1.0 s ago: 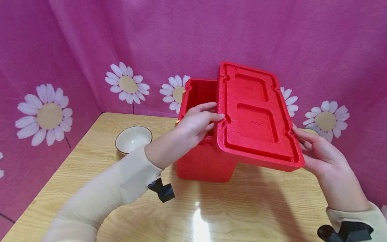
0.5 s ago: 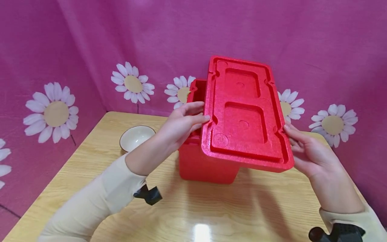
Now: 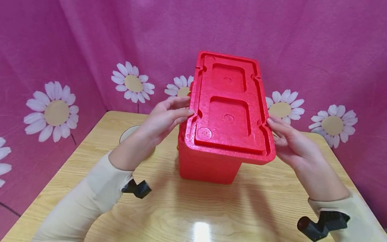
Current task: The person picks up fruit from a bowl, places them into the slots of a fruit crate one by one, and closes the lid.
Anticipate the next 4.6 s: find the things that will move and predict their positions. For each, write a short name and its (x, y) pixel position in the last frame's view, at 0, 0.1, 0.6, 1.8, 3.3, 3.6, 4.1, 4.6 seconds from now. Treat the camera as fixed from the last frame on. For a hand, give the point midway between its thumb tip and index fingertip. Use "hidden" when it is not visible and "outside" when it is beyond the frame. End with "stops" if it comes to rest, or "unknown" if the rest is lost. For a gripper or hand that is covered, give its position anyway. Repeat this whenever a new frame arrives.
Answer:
red foam box lid: (229, 103) (226, 100) (228, 71) (228, 78) (218, 105) stops
left hand: (194, 104) (192, 101) (190, 85) (179, 84) (186, 105) (185, 105) (185, 105) (193, 104)
right hand: (265, 117) (263, 115) (262, 96) (259, 99) (250, 112) (249, 112) (250, 114) (245, 113)

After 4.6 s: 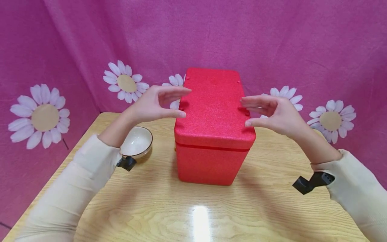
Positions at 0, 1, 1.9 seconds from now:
left hand: (190, 104) (189, 119) unknown
right hand: (245, 113) (238, 122) unknown

